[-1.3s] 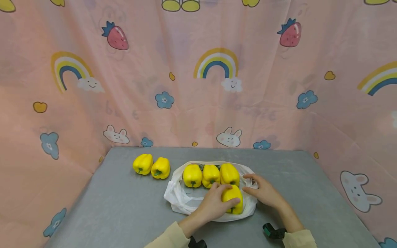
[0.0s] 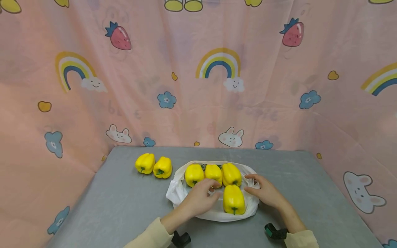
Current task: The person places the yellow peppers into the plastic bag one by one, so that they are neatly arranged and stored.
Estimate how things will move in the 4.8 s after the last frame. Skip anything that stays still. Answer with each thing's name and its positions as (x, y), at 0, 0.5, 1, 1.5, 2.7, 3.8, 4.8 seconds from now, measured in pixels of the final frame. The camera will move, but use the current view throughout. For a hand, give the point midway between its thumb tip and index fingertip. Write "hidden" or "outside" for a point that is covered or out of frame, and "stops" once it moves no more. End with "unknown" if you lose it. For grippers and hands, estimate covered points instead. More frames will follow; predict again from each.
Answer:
left hand: (227, 188) (209, 178) (191, 167) (176, 160) (173, 162) stops

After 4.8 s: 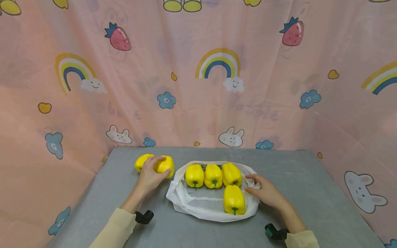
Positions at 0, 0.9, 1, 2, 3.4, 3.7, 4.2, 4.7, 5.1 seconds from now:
yellow bell pepper: (164, 167) (179, 169) (182, 170) (201, 188) (214, 199) stops
left hand: (174, 164) (189, 167) (192, 168) (211, 184) (224, 193) (224, 192) (217, 188) (199, 178) (184, 170)

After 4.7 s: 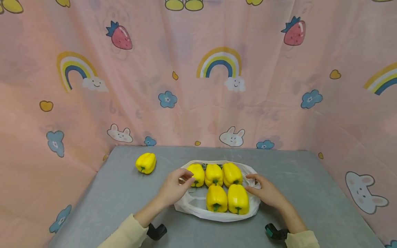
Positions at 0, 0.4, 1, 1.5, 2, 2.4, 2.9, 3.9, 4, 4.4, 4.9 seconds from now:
yellow bell pepper: (146, 163) (146, 163) (146, 163) (146, 163) (147, 163) (146, 163) (147, 164) (149, 165) (150, 165) (157, 165) (162, 163)
left hand: (200, 177) (185, 169) (164, 159) (154, 155) (151, 156) (151, 158) (154, 159) (157, 160) (159, 160) (165, 160) (171, 159)

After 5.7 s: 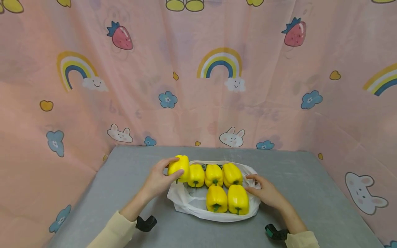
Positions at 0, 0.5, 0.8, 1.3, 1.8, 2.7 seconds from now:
yellow bell pepper: (179, 169) (187, 177) (190, 183) (192, 189) (194, 195) (194, 195)
left hand: (187, 165) (196, 173) (199, 177) (201, 183) (203, 189) (204, 189)

